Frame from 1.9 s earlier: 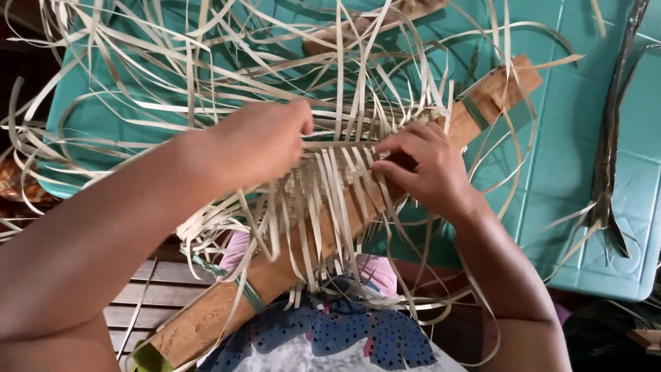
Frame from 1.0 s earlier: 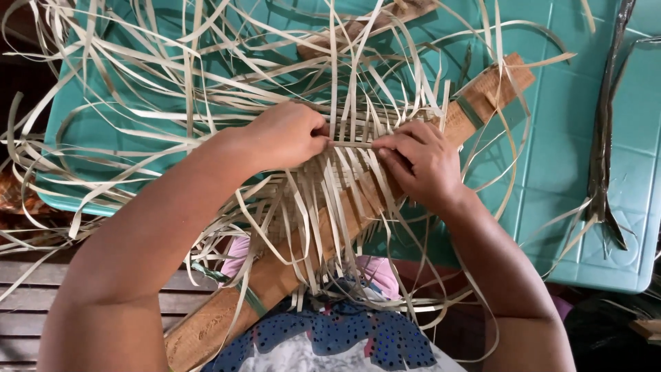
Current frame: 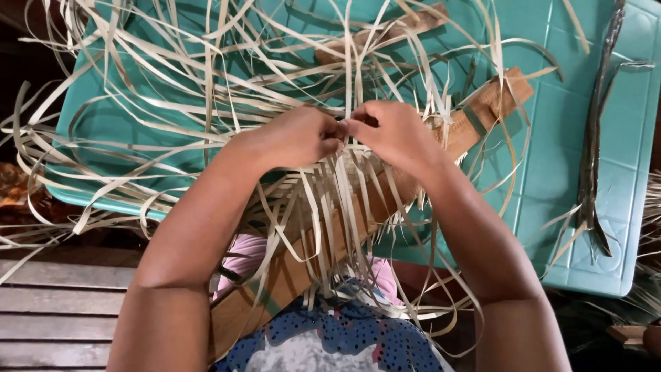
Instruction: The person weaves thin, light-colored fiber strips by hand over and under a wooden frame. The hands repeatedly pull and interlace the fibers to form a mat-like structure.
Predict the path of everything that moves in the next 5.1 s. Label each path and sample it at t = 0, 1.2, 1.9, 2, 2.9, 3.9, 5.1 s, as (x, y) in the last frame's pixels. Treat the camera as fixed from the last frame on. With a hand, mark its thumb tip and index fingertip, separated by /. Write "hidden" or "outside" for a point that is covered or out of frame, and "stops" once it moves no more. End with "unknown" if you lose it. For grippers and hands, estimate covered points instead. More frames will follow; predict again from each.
pale fiber strips, partly woven: (341, 163) (341, 173) (335, 172) (334, 174) (338, 174) (343, 174) (349, 177)
left hand: (338, 146)/(333, 157) (341, 143)/(316, 155) (349, 145)/(338, 154) (348, 145)/(338, 153) (351, 144)/(345, 153) (358, 142)/(339, 152) (363, 148)/(345, 158)
right hand: (344, 127)/(352, 127) (353, 282)/(351, 285) (356, 133)/(356, 137) (359, 134)/(355, 135) (360, 162)/(366, 155) (371, 171)/(376, 154) (376, 141)/(375, 147)

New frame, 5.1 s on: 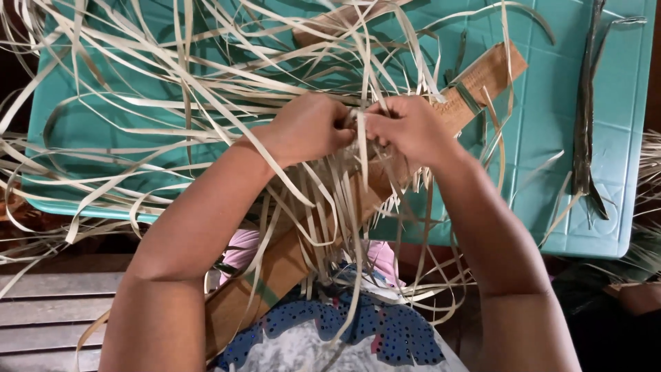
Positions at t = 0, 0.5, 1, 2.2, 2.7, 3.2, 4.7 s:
left hand: (351, 131)/(333, 143) (350, 129)/(329, 137) (350, 133)/(334, 144) (358, 131)/(346, 138) (356, 132)/(346, 138) (368, 130)/(346, 140) (357, 131)/(342, 137)
right hand: (363, 123)/(363, 130) (362, 128)/(362, 127) (364, 153)/(371, 147) (367, 123)/(380, 118) (386, 117)/(386, 99) (375, 148)/(379, 130) (386, 113)/(379, 108)

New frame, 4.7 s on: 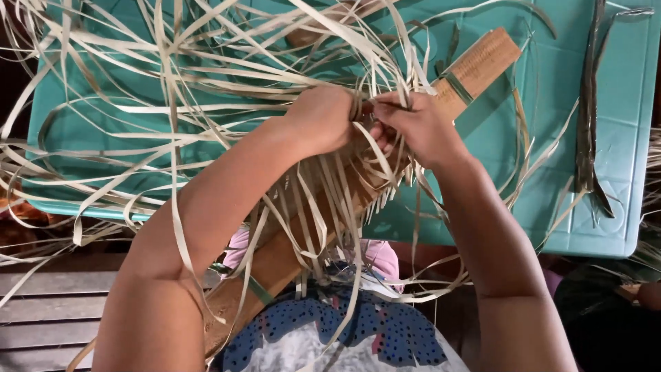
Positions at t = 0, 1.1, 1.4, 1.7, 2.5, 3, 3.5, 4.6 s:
pale fiber strips, partly woven: (336, 155) (339, 151) (338, 150) (340, 148) (338, 152) (336, 152) (333, 156) (320, 152)
left hand: (350, 129)/(336, 135) (377, 127)/(360, 129) (366, 130)/(350, 134) (364, 127)/(347, 134) (362, 129)/(348, 128) (372, 127)/(353, 124) (368, 136)/(355, 131) (387, 179)/(359, 154)
right hand: (378, 111)/(372, 106) (399, 162)/(401, 165) (399, 134)/(391, 146) (399, 90)/(385, 95) (375, 115)/(390, 119) (378, 162)/(376, 137) (406, 186)/(383, 188) (387, 129)/(363, 123)

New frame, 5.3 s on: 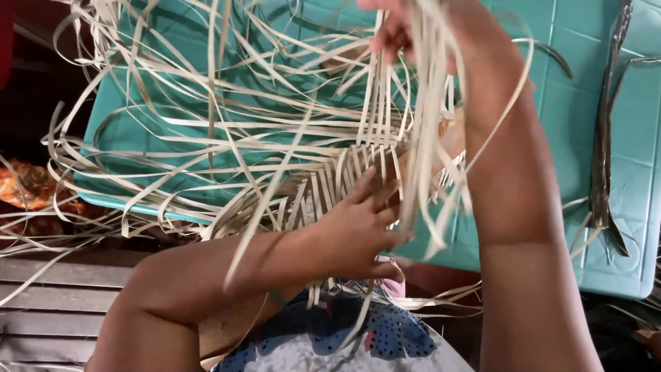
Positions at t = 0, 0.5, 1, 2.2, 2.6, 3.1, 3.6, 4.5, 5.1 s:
pale fiber strips, partly woven: (346, 165) (345, 166) (345, 167) (346, 166) (347, 162) (359, 151) (355, 159) (356, 182) (361, 171)
left hand: (400, 280)/(414, 235) (401, 278)/(416, 237) (404, 222)/(423, 220) (350, 256)/(414, 233) (368, 224)/(420, 227) (345, 127)/(352, 126) (351, 132)/(343, 129) (406, 109)/(431, 52) (395, 144)/(388, 134)
right hand: outside/(365, 15) outside/(420, 5) (471, 209)/(474, 219) (439, 262)/(427, 241) (560, 291)/(477, 244) (399, 134)/(397, 132) (401, 133)/(395, 125) (392, 140)/(394, 131) (405, 132)/(401, 132)

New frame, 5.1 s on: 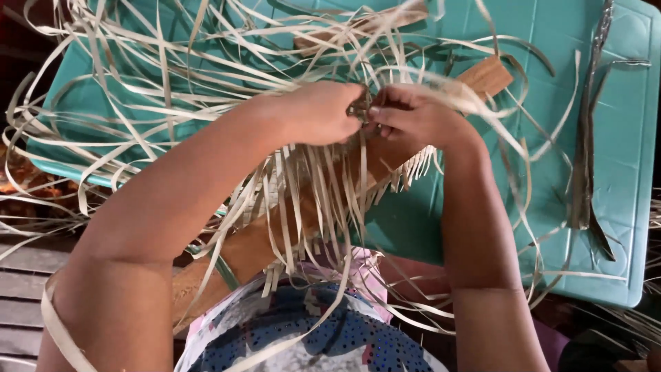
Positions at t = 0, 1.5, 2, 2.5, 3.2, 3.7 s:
pale fiber strips, partly woven: (325, 153) (312, 144) (320, 142) (325, 152) (320, 139) (321, 138)
left hand: (357, 121)/(353, 115) (258, 72)/(263, 82) (197, 24)/(179, 13) (339, 124)/(338, 131) (289, 109)/(287, 124) (316, 114)/(312, 128)
right hand: (371, 115)/(369, 116) (456, 35)/(444, 49) (371, 113)/(367, 114) (374, 128)/(373, 120) (363, 123)/(364, 120) (366, 120)/(368, 117)

